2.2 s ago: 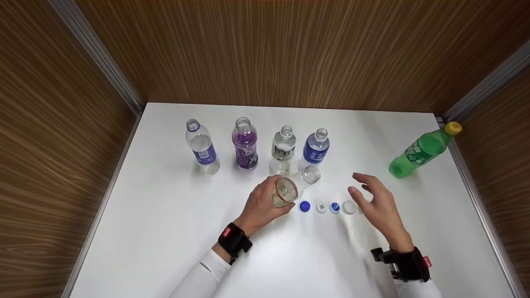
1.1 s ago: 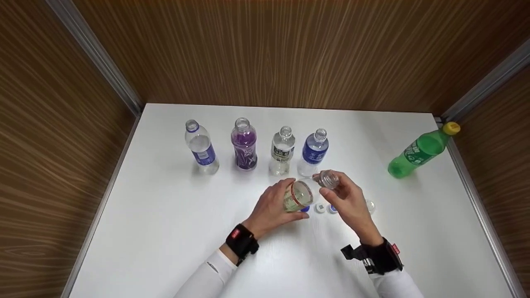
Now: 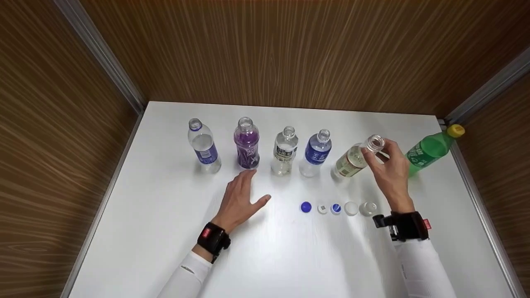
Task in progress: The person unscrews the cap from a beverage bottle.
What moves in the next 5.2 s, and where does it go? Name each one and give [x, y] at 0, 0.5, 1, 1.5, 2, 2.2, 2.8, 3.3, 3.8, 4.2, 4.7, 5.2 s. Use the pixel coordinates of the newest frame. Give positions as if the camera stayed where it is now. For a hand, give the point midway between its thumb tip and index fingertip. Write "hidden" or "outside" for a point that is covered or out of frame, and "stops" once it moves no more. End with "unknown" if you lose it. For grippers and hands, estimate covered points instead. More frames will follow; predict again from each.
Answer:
green Sprite bottle: [425, 153] [425, 153] [425, 153] [425, 153] [425, 153] [425, 153] [425, 153] [424, 153] [426, 154] [430, 159] [427, 166] [391, 178]
yellow bottle cap: [455, 131] [455, 131] [455, 131] [455, 131] [455, 131] [455, 131] [455, 131] [455, 130] [457, 131] [470, 139] [479, 151] [442, 164]
right hand: [375, 144] [368, 141] [368, 141] [380, 148] [426, 158] [440, 152] [447, 137] [440, 137] [439, 140] [449, 146] [442, 157] [407, 168]

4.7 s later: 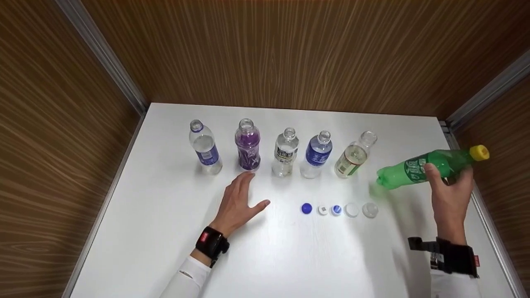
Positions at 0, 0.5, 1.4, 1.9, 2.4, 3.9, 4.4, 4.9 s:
green Sprite bottle: [427, 168] [392, 179] [329, 188] [313, 190] [310, 190] [299, 201] stops
yellow bottle cap: [479, 153] [442, 166] [373, 168] [350, 171] [344, 173] [332, 181] stops
right hand: [442, 159] [408, 170] [347, 176] [326, 180] [322, 182] [334, 179] stops

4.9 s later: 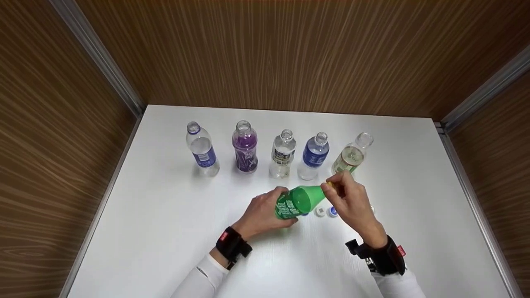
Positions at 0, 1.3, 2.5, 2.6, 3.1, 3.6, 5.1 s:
left hand: [297, 205] [299, 217] [295, 204] [296, 207] [297, 210] [291, 198] [291, 198]

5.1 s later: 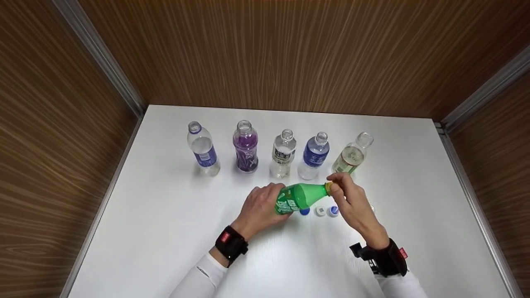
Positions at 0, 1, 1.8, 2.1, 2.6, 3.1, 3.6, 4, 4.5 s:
left hand: [292, 198] [296, 205] [291, 199] [293, 202] [297, 211] [291, 199] [294, 203] [293, 204] [286, 197]

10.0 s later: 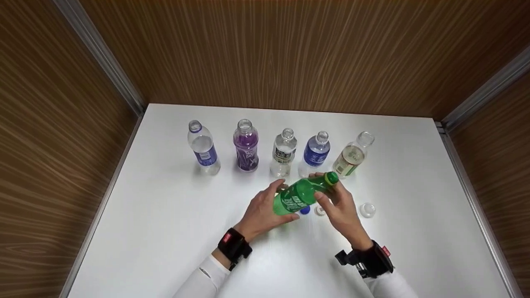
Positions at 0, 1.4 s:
green Sprite bottle: [301, 195] [391, 162]
left hand: [295, 195] [245, 182]
right hand: [320, 181] [409, 149]

